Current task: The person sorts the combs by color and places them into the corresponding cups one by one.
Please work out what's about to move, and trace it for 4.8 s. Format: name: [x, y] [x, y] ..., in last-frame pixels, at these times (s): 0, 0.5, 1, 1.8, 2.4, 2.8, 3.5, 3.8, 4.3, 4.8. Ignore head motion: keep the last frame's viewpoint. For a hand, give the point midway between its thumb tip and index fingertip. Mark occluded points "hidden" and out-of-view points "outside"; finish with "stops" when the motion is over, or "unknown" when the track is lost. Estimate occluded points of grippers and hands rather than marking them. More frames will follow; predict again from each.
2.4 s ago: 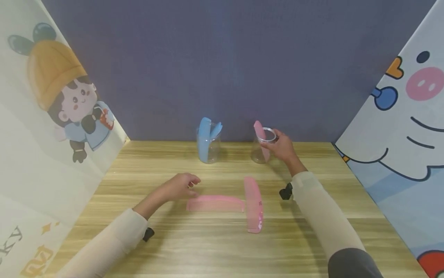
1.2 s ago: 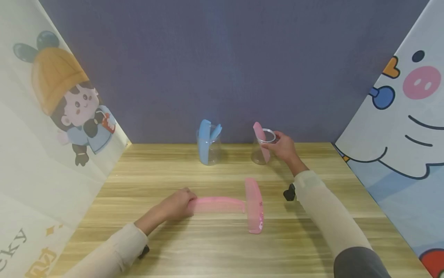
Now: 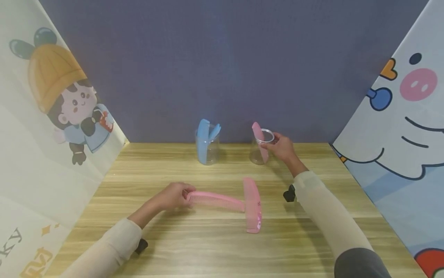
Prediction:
pink comb: [216, 200] [218, 200] [219, 197] [221, 168] [235, 140] [243, 126] [249, 121] [253, 119] [262, 139] [262, 139]
left hand: [195, 201] [199, 196] [201, 188] [204, 163] [218, 136] [227, 121] [240, 109] [245, 104] [250, 110] [250, 129]

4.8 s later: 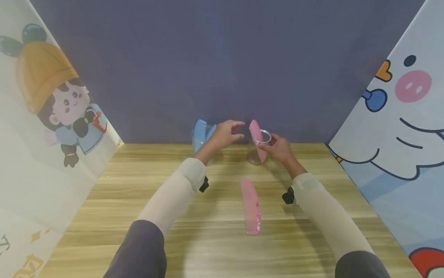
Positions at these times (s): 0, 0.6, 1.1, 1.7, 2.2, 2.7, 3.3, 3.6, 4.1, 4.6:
pink comb with flower print: [251, 206] [251, 206] [251, 206] [251, 206] [254, 206] [257, 202] [253, 198] [251, 192] [252, 180] [248, 151]
left hand: [247, 130] [243, 171] [249, 184] [249, 190] [247, 189] [245, 189] [240, 182] [240, 176] [239, 165] [233, 140]

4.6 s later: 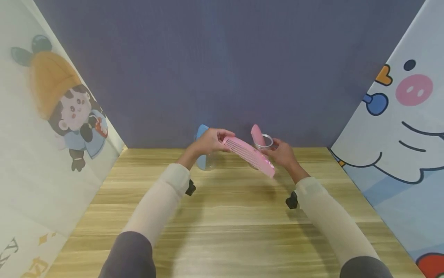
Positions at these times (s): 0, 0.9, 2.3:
pink comb with flower print: [250, 155] [249, 130] [261, 141]
left hand: [235, 144] [238, 122] [241, 121]

